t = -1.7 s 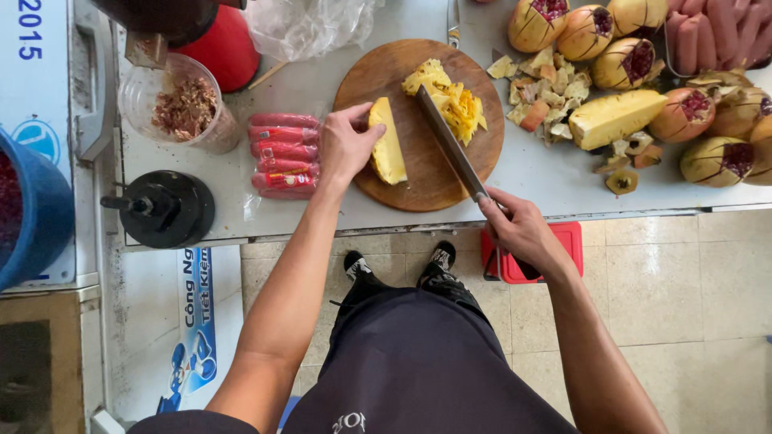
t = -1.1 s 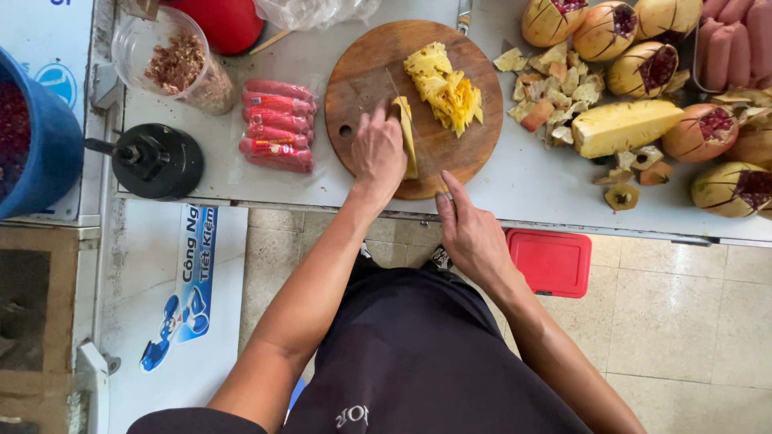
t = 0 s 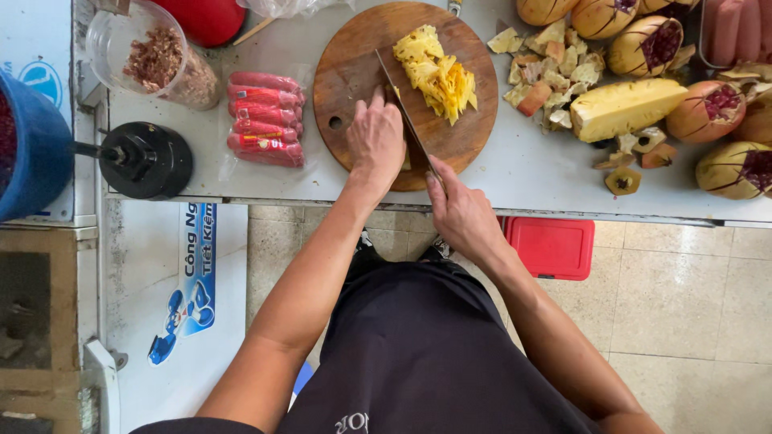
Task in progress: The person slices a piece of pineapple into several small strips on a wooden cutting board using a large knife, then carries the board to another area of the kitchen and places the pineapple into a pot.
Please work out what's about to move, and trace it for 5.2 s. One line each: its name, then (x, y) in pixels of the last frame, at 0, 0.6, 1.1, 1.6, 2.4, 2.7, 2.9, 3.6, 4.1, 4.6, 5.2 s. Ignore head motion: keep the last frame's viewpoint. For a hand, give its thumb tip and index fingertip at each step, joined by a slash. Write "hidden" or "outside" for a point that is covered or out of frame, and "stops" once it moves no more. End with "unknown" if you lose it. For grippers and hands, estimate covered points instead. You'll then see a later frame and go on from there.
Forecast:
large kitchen knife: (416, 137) (414, 140) (415, 147) (429, 148) (425, 143) (416, 149) (412, 140) (405, 134) (414, 145) stops
left hand: (391, 116)/(390, 117) (387, 127)/(388, 119) (382, 122)/(384, 118) stops
right hand: (432, 183)/(433, 158) (433, 183)/(434, 159) (438, 194)/(437, 169) (445, 194)/(442, 171) (446, 192)/(441, 166) (431, 187)/(429, 162) (432, 183)/(429, 161) (427, 178)/(425, 155) (440, 191)/(436, 168) (428, 179)/(425, 157) (428, 182)/(427, 159)

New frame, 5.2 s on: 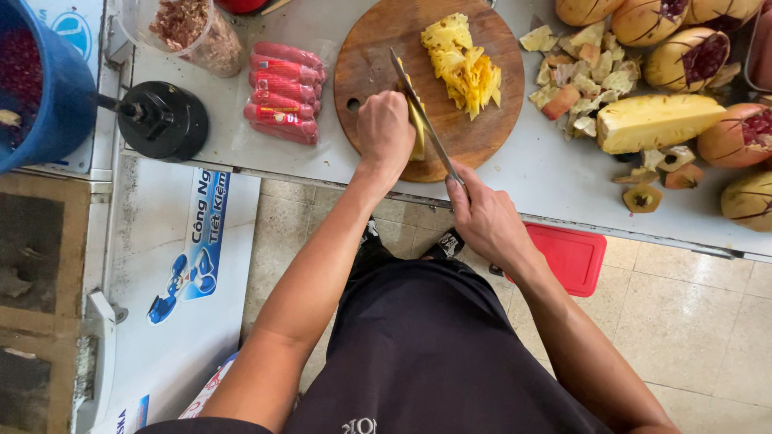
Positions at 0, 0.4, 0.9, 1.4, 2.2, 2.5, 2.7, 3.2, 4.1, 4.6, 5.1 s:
large kitchen knife: (433, 136) (447, 158) (432, 138) (450, 163) (420, 123) (457, 150) (459, 138) (439, 137) (445, 161) (433, 141) (435, 145)
left hand: (400, 112)/(401, 112) (398, 105)/(402, 103) (396, 112)/(400, 111) (399, 108)/(404, 107) (395, 111)/(400, 109) (399, 105)/(406, 95) (406, 109)/(415, 99) (408, 111)/(411, 108) (408, 106)/(412, 98) (404, 111)/(406, 110) (403, 105)/(403, 102)
right hand: (448, 180)/(448, 157) (464, 197)/(462, 178) (452, 186)/(450, 163) (469, 203)/(465, 186) (441, 170)/(441, 147) (472, 196)/(470, 177) (473, 190)/(473, 169) (452, 187)/(454, 166) (460, 201)/(459, 180) (451, 194)/(450, 170) (449, 187)/(449, 170)

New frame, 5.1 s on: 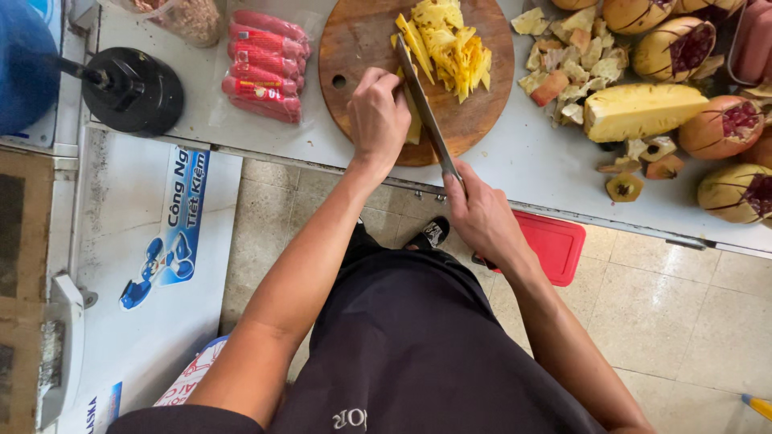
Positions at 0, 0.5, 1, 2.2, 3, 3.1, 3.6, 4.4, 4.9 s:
large kitchen knife: (432, 128) (452, 149) (430, 126) (427, 121) (427, 119) (425, 120) (419, 111) (428, 129) (448, 148)
right hand: (445, 172)/(445, 155) (469, 195)/(467, 176) (448, 182)/(447, 158) (441, 165)/(439, 142) (445, 170)/(441, 149) (444, 169)/(442, 147) (436, 158)/(435, 136) (445, 174)/(442, 154) (465, 190)/(464, 175)

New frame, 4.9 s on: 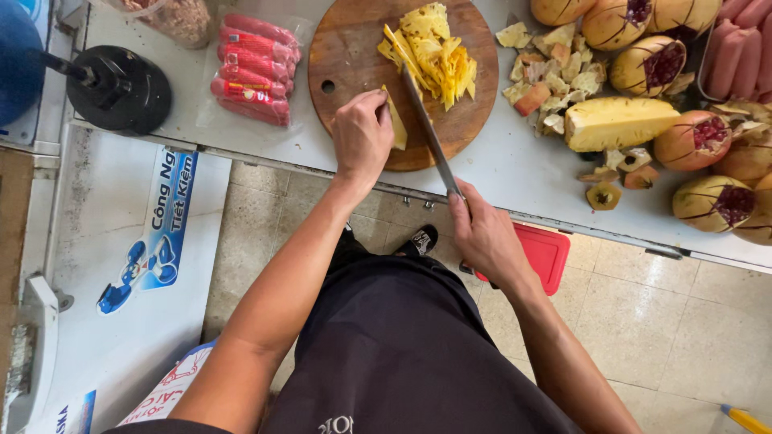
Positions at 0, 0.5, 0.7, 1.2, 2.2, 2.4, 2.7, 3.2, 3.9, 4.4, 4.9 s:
large kitchen knife: (439, 157) (416, 140) (413, 139) (429, 138) (433, 131) (412, 124) (411, 119) (408, 127) stops
left hand: (384, 101)/(387, 90) (385, 107)/(385, 106) (384, 106)/(385, 104) (386, 106)/(385, 97) (388, 112)/(384, 93) (390, 102)/(389, 91) (389, 110)/(389, 97) (384, 110)/(385, 97) (385, 107)/(383, 105) (382, 106)/(385, 94) (375, 109)/(382, 107)
right hand: (456, 198)/(455, 183) (437, 191)/(435, 169) (426, 178)/(426, 160) (447, 186)/(445, 166) (447, 177)/(445, 157) (426, 171)/(425, 154) (426, 170)/(424, 147) (421, 173)/(422, 158) (423, 178)/(423, 158) (422, 171)/(425, 157) (426, 177)/(425, 158)

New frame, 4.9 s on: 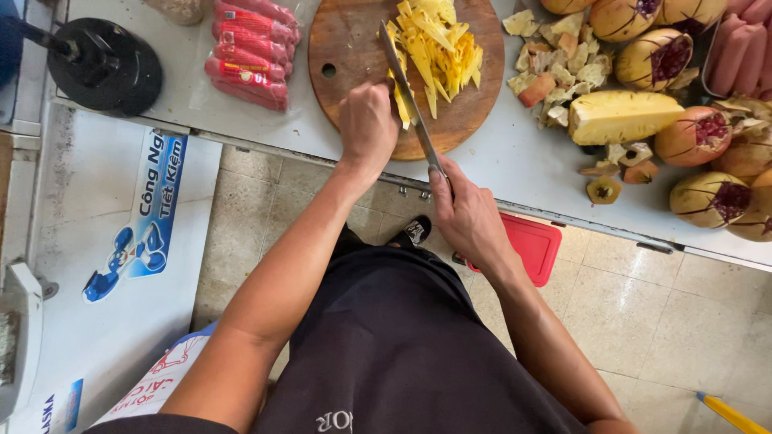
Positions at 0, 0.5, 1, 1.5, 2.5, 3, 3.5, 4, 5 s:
large kitchen knife: (419, 122) (410, 114) (425, 124) (415, 126) (422, 141) (429, 144) (416, 128) (413, 120) (416, 135)
right hand: (436, 174)/(433, 155) (425, 164)/(426, 152) (443, 175)/(442, 155) (427, 171)/(429, 157) (434, 191)/(436, 169) (444, 187)/(443, 173) (432, 182)/(432, 161) (426, 168)/(428, 155) (429, 181)/(428, 164)

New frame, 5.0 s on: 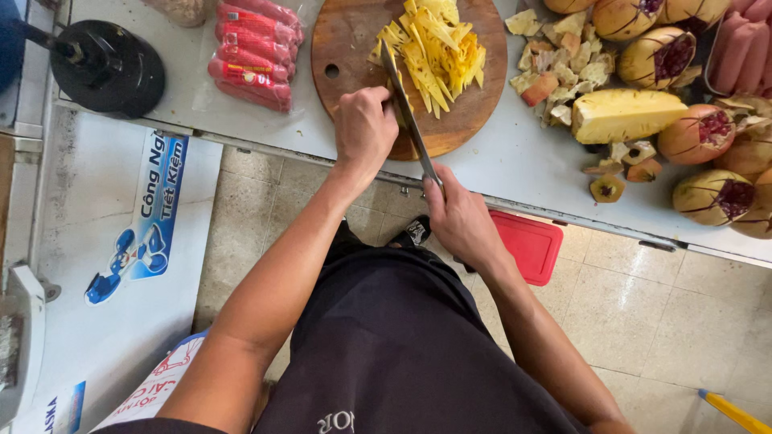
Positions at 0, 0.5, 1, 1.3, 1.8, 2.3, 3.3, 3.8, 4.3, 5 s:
large kitchen knife: (415, 135) (422, 134) (427, 119) (417, 118) (415, 126) (419, 138) (407, 113) (418, 121) (402, 109) (409, 125)
peeled pineapple wedge: (396, 106) (375, 102) (391, 90) (394, 91) (396, 96) (396, 94) (395, 95) (396, 93) (393, 97) (393, 99)
left hand: (393, 100)/(393, 98) (362, 93)/(359, 82) (387, 78)/(384, 72) (391, 90)/(387, 97) (387, 93)/(387, 94) (387, 92)/(389, 93) (389, 91)/(389, 94) (394, 87)/(387, 92) (393, 88)/(388, 95) (376, 98)/(384, 100)
right hand: (427, 182)/(427, 164) (437, 179)/(434, 164) (438, 160)/(438, 146) (432, 172)/(432, 156) (429, 185)/(430, 168) (430, 185)/(432, 168) (419, 162)/(422, 148) (431, 176)/(431, 160) (413, 162)/(417, 151) (423, 179)/(424, 164)

